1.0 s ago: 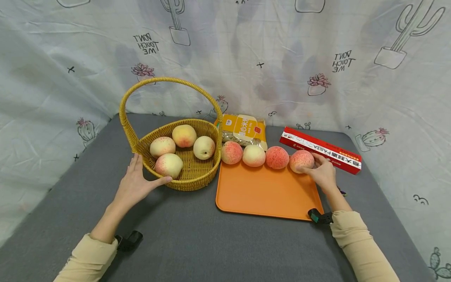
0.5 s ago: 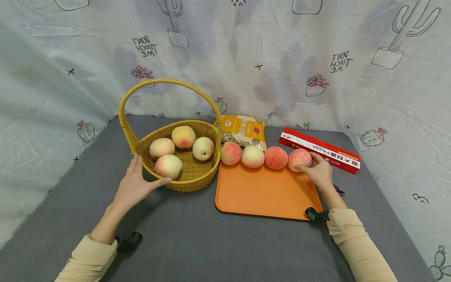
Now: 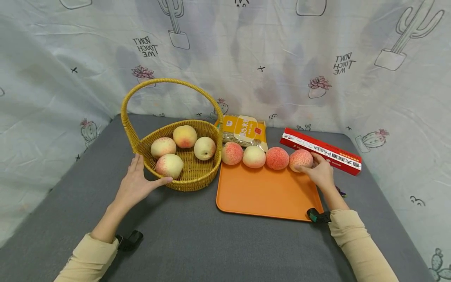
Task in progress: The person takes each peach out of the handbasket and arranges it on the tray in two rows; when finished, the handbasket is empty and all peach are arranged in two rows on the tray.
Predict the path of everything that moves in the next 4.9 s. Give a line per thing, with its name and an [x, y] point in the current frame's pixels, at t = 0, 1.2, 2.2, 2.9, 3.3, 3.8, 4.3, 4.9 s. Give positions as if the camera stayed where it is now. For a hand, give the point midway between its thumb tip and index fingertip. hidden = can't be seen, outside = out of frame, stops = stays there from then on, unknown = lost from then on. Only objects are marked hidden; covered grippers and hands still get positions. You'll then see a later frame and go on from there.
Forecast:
pink and cream peach: [170, 165] [170, 165] [170, 165] [170, 165] [166, 164] [174, 165] [179, 165] [180, 158]
right hand: [304, 160] [227, 157] [195, 155] [172, 158] [161, 163] [170, 167] [177, 163] [176, 156]

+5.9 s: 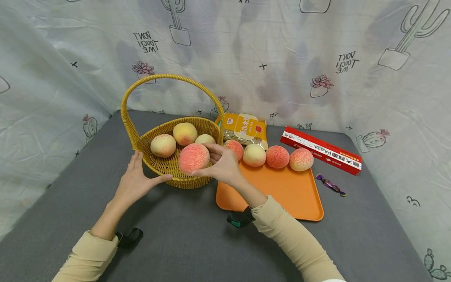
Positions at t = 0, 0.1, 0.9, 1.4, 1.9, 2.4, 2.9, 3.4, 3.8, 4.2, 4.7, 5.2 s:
pink and cream peach: [194, 159] [196, 160] [209, 162] [218, 162] [224, 165] [232, 175] [231, 184] stops
right hand: [194, 159] [196, 160] [210, 162] [217, 162] [224, 165] [231, 176] [229, 184] [227, 183] [227, 169] [213, 155] [196, 140] [193, 142]

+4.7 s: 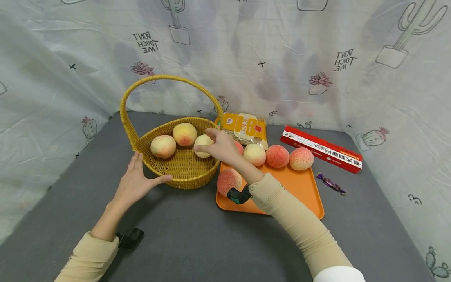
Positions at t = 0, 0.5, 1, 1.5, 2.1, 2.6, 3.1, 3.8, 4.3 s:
cream peach with pink blush: [204, 146] [203, 147] [204, 146] [202, 149] [202, 156] [200, 158] [192, 150] [200, 171] [215, 184]
right hand: [196, 139] [192, 142] [194, 137] [192, 140] [195, 161] [193, 160] [186, 147] [196, 170] [213, 182]

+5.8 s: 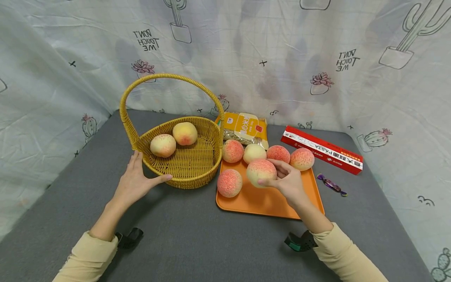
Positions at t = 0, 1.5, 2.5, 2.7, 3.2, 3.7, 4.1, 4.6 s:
cream peach with pink blush: [261, 173] [257, 187] stops
right hand: [261, 171] [256, 187] [246, 168] [235, 165] [212, 156] [202, 145] [188, 132] [191, 129]

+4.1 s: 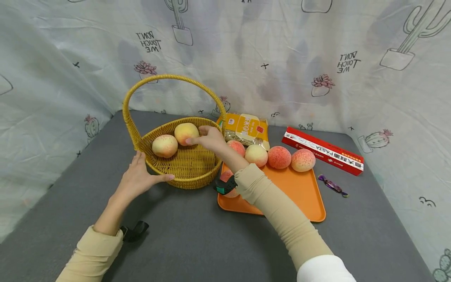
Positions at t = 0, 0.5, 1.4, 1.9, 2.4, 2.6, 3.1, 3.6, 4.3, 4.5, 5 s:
yellow peach: [186, 134] [186, 134] [186, 134] [181, 138] [177, 139] [177, 139] [185, 128] [186, 135] [207, 156] [218, 159] [248, 163]
right hand: [190, 133] [192, 130] [192, 130] [187, 131] [178, 134] [178, 134] [190, 123] [191, 132] [213, 154] [224, 157] [253, 165]

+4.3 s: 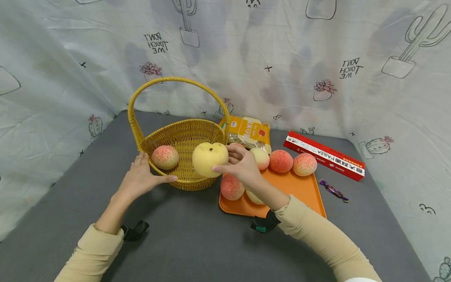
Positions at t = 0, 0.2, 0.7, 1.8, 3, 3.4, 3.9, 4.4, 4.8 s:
yellow peach: [210, 159] [221, 162] [251, 167] [289, 181] [286, 190] stops
right hand: [216, 157] [227, 161] [255, 169] [294, 183] [293, 193] [294, 195] [280, 169] [253, 165] [232, 158]

